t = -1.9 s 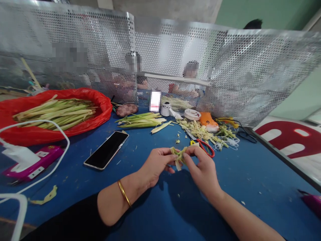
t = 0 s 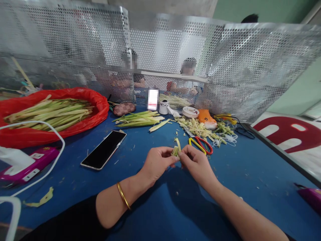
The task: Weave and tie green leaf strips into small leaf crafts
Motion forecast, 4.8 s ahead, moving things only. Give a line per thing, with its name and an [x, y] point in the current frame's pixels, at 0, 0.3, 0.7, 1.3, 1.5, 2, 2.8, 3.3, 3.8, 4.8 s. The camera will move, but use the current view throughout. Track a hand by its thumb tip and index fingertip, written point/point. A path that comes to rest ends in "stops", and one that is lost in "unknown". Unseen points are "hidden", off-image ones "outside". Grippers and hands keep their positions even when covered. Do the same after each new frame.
woven green leaf strip craft: [177, 151] [175, 152] [175, 151] [174, 152] [176, 151] [176, 152] [178, 155] [181, 161] [186, 168] [184, 176]
left hand: [182, 156]/[182, 155] [177, 153]/[178, 153] [176, 151]/[177, 150] [175, 153]/[175, 151] [175, 154]/[174, 152] [176, 155]/[175, 152] [177, 158]/[177, 155] [178, 164]/[182, 164] [188, 166]/[185, 175] [191, 184]/[190, 190]
right hand: [178, 151]/[183, 160] [178, 152]/[179, 157] [177, 157]/[178, 156] [181, 154]/[176, 158] [180, 151]/[178, 153] [179, 153]/[181, 161] [180, 153]/[181, 161] [181, 150]/[181, 155] [183, 148]/[183, 154] [183, 157]/[178, 151]

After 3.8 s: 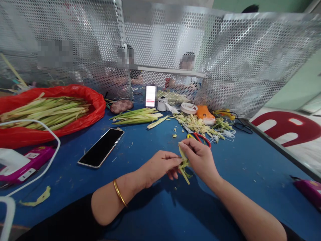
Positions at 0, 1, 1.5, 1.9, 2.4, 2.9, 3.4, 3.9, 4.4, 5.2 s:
woven green leaf strip craft: [184, 164] [182, 172] [171, 150] [170, 140] [167, 140] [169, 144] [179, 160] [179, 166] [178, 160] [175, 152]
left hand: [186, 162]/[183, 170] [189, 180]/[188, 185] [181, 150]/[178, 156] [178, 148]/[180, 147] [172, 145]/[173, 144] [177, 144]/[173, 149] [185, 161]/[180, 168] [185, 164]/[178, 176] [183, 154]/[184, 167] [180, 150]/[182, 153]
right hand: [181, 144]/[181, 150] [181, 153]/[176, 147] [186, 144]/[186, 144] [170, 154]/[170, 163] [175, 153]/[179, 162] [175, 154]/[176, 161] [180, 145]/[178, 148] [173, 151]/[176, 156] [181, 140]/[180, 143] [186, 142]/[185, 143]

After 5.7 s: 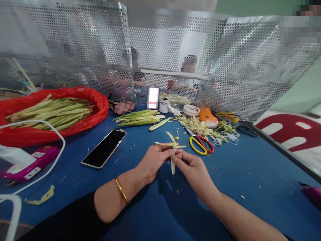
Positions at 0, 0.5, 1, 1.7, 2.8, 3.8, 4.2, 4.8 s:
woven green leaf strip craft: [174, 147] [172, 147] [172, 146] [171, 150] [178, 164] [183, 171] [178, 157] [179, 167]
left hand: [181, 151]/[182, 151] [178, 149]/[177, 146] [174, 148]/[177, 145] [176, 148]/[175, 146] [185, 164]/[182, 169] [190, 168]/[187, 176] [179, 149]/[184, 159] [186, 164]/[183, 174]
right hand: [173, 157]/[178, 167] [172, 162]/[177, 173] [179, 151]/[180, 156] [175, 160]/[179, 172] [179, 149]/[179, 149] [182, 148]/[180, 152] [184, 143]/[181, 149] [181, 146]/[182, 153]

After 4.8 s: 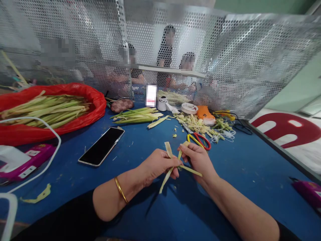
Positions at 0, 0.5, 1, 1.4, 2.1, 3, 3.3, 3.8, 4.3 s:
woven green leaf strip craft: [177, 163] [169, 141] [171, 144] [169, 142] [171, 149] [180, 166] [180, 165] [174, 149] [176, 154]
left hand: [184, 160]/[181, 170] [175, 145]/[176, 143] [178, 148]/[178, 150] [170, 146]/[174, 142] [174, 149]/[175, 149] [184, 164]/[177, 172] [184, 165]/[178, 173] [178, 150]/[178, 151] [180, 150]/[177, 155]
right hand: [179, 143]/[180, 150] [173, 150]/[169, 156] [169, 156]/[176, 167] [180, 149]/[182, 150] [174, 159]/[175, 171] [179, 149]/[182, 157] [180, 147]/[182, 155] [174, 155]/[180, 165] [179, 143]/[181, 152]

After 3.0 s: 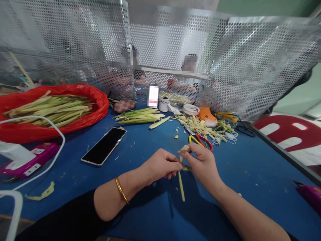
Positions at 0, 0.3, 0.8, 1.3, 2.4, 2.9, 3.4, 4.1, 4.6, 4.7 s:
woven green leaf strip craft: [182, 167] [182, 166] [176, 150] [178, 155] [170, 140] [179, 139] [180, 157] [175, 148] [175, 154] [175, 154]
left hand: [186, 166]/[178, 173] [186, 167]/[180, 175] [180, 151]/[179, 152] [182, 151]/[179, 157] [168, 136]/[175, 136] [161, 132]/[156, 126] [182, 156]/[183, 155] [178, 145]/[182, 148] [178, 153]/[180, 152] [178, 154]/[180, 152]
right hand: [181, 150]/[183, 158] [182, 148]/[183, 156] [176, 156]/[182, 166] [181, 144]/[183, 153] [180, 145]/[179, 151] [189, 143]/[187, 147] [185, 147]/[183, 149] [179, 151]/[175, 155] [181, 152]/[180, 160] [181, 152]/[181, 160]

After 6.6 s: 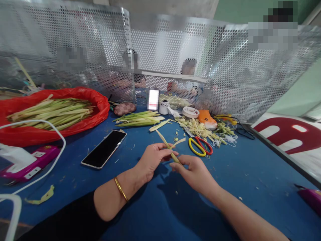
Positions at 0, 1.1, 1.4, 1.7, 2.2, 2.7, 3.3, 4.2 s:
woven green leaf strip craft: [170, 149] [174, 160] [176, 161] [176, 161] [180, 174] [174, 157] [174, 155] [177, 157]
left hand: [176, 151]/[175, 147] [181, 157]/[179, 158] [182, 161]/[181, 161] [180, 154]/[181, 161] [183, 171]/[185, 178] [177, 155]/[181, 161] [181, 157]/[184, 158] [179, 153]/[182, 154]
right hand: [173, 161]/[177, 171] [180, 149]/[182, 154] [183, 149]/[184, 153] [186, 145]/[184, 148] [182, 151]/[184, 155] [177, 160]/[176, 165] [169, 172]/[163, 170] [183, 155]/[184, 160]

